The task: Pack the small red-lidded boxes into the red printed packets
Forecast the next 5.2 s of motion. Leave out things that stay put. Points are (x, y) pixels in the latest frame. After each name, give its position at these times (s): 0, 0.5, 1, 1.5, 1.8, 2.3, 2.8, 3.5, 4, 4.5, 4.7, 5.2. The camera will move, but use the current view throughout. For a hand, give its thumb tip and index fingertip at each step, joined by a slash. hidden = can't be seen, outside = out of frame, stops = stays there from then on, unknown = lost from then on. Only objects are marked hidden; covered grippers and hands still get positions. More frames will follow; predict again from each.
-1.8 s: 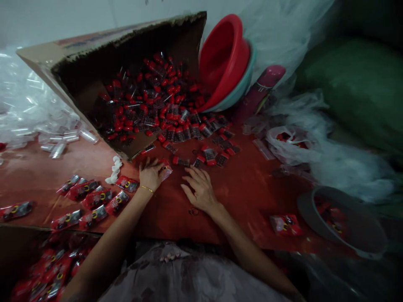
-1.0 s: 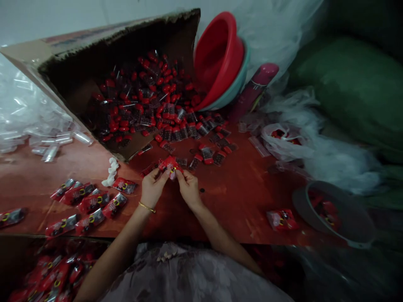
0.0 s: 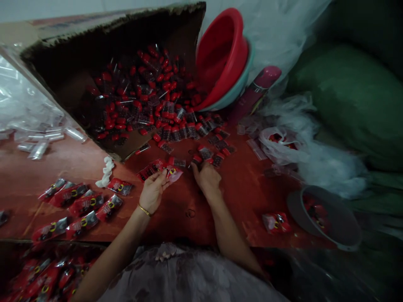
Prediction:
red printed packet: (171, 174) (177, 175) (176, 180) (172, 180) (173, 180) (172, 179) (172, 174) (175, 174) (171, 177) (178, 175) (180, 172) (185, 182)
small red-lidded box: (196, 159) (195, 167) (195, 167) (199, 174) (190, 196) (185, 192) (185, 188) (183, 185) (180, 188) (183, 184) (186, 183) hidden
left hand: (167, 171)/(165, 172) (175, 178)/(172, 178) (172, 176)/(173, 178) (165, 175)/(167, 177) (168, 175)/(169, 179) (175, 183)/(172, 176) (176, 182)/(177, 184) (182, 186)/(183, 188) (185, 184)/(186, 183) (192, 183)/(194, 187) (183, 180)/(183, 187) (186, 189)/(187, 186)
right hand: (194, 163)/(202, 166) (191, 176)/(186, 174) (196, 176)/(187, 184) (199, 178)/(198, 182) (197, 198)/(196, 204) (189, 195)/(190, 201) (185, 193)/(183, 197) (184, 191)/(181, 193) (181, 195)/(178, 193) (185, 192)/(181, 194) (186, 191)/(183, 191) (193, 187)/(190, 187)

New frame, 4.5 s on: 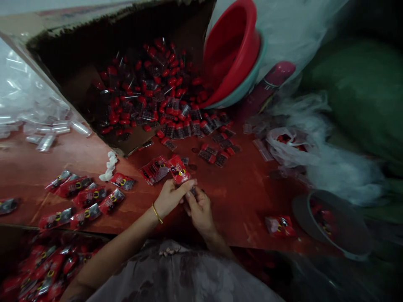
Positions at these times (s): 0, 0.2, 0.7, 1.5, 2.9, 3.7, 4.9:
red printed packet: (180, 172) (182, 170) (187, 180) (190, 185) hidden hidden hidden
left hand: (194, 181)/(196, 185) (186, 178)/(186, 185) (188, 187)/(189, 184) (189, 192)/(191, 186) (96, 193)/(116, 189) unknown
right hand: (187, 190)/(183, 191) (188, 189)/(185, 189) (196, 185)/(192, 185) (197, 190)/(193, 193) (191, 191)/(189, 191) (192, 190)/(189, 191) (176, 176)/(175, 171)

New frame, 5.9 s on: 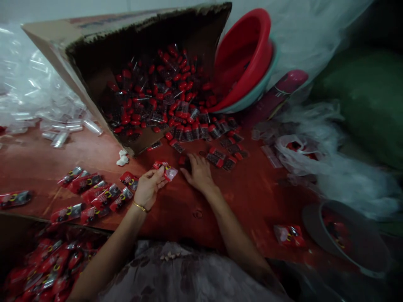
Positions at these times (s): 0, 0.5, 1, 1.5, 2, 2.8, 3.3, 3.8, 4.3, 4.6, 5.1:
red printed packet: (166, 171) (173, 175) (178, 183) (177, 182) (180, 189) (179, 202) (174, 187) (173, 183) (174, 183) (177, 181) (180, 182)
small red-lidded box: (185, 161) (199, 195) (189, 198) (189, 193) (201, 179) (203, 179) (203, 179) (206, 188) (206, 192) (204, 196) (198, 197)
left hand: (165, 169)/(161, 174) (173, 173)/(172, 177) (179, 181)/(180, 179) (182, 183)/(182, 181) (183, 186)/(184, 187) (185, 201)/(181, 202) (179, 189)/(177, 191) (175, 178)/(175, 182) (176, 178)/(175, 182) (179, 178)/(177, 182) (181, 179)/(180, 184)
right hand: (182, 168)/(183, 160) (201, 190)/(195, 191) (194, 195)/(189, 196) (194, 192)/(189, 192) (202, 184)/(201, 177) (186, 198)/(185, 197) (188, 190)/(182, 194) (215, 187)/(202, 178) (208, 196)/(206, 192) (205, 199)/(201, 200) (194, 202)/(193, 199)

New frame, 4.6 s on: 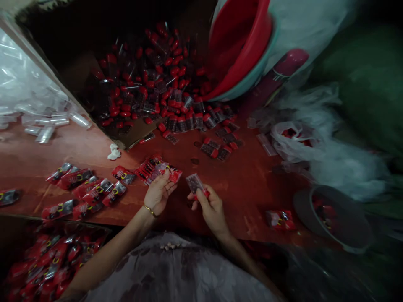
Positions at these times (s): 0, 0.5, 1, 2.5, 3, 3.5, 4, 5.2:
red printed packet: (170, 173) (172, 174) (175, 175) (179, 176) (174, 181) (182, 186) (183, 196) (76, 168)
small red-lidded box: (197, 186) (191, 188) (189, 188) (184, 180) hidden hidden hidden hidden
left hand: (171, 169)/(170, 174) (173, 171)/(173, 176) (176, 174)/(172, 179) (185, 177)/(183, 180) (184, 181)/(183, 182) (190, 192)/(188, 189) (191, 193)/(190, 197) (90, 176)/(74, 162)
right hand: (198, 189)/(194, 191) (188, 193)/(187, 189) (187, 189)/(184, 193) (186, 183)/(185, 186) (184, 181)/(185, 185) (189, 179)/(187, 184) (195, 193)/(189, 192) (178, 164)/(176, 159)

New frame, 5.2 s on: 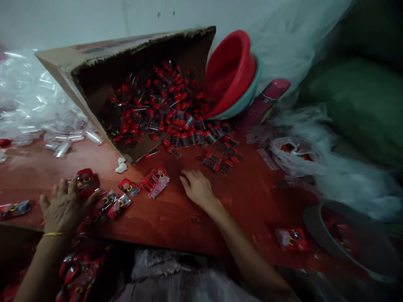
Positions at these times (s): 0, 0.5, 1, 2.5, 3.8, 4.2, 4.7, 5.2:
red printed packet: (87, 179) (103, 173) stops
red printed packet: hidden hidden (161, 181) (180, 173) (172, 178) (178, 182) (178, 183) (182, 176)
small red-lidded box: (174, 152) (189, 166) (199, 177) (201, 177) (199, 179) (202, 194) (191, 199) (193, 190)
left hand: (100, 186)/(86, 172) (164, 179)/(162, 169) (164, 178)/(166, 176) (173, 172)/(176, 175) (173, 174)/(171, 177) (178, 177)/(176, 183) (182, 183)/(181, 183) (187, 185)/(187, 187)
right hand: (182, 176)/(180, 172) (186, 178)/(185, 165) (194, 190)/(193, 180) (188, 177)/(188, 188) (198, 185)/(201, 175) (205, 195)/(199, 194) (196, 198)/(191, 199) (193, 195)/(190, 192)

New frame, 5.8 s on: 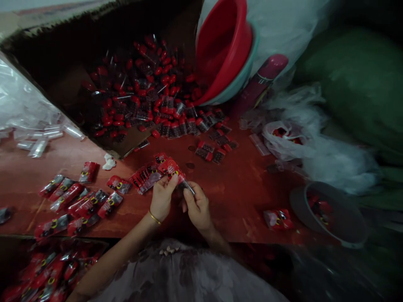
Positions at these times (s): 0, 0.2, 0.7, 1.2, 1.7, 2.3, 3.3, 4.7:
red printed packet: (173, 170) (170, 167) (166, 174) (164, 179) (116, 187) hidden hidden hidden
small red-lidded box: (184, 183) (181, 177) (178, 184) (174, 185) hidden hidden hidden hidden
red printed packet: (160, 159) (160, 159) (160, 159) (160, 159) (160, 159) (159, 162) (173, 170) (170, 176)
small red-lidded box: (203, 154) (203, 154) (203, 154) (203, 154) (203, 154) (192, 171) (196, 171) (199, 187)
left hand: (179, 177)/(182, 183) (181, 179)/(184, 184) (179, 181)/(181, 180) (174, 182)/(179, 183) (121, 188)/(129, 190) (164, 165)/(163, 156) (175, 175)/(175, 178) (171, 172)/(170, 174)
right hand: (185, 187)/(181, 186) (184, 182)/(181, 183) (178, 190)/(177, 188) (172, 191)/(175, 191) (171, 173)/(177, 165) (187, 180)/(190, 171) (179, 174)/(176, 178) (203, 190)/(199, 185)

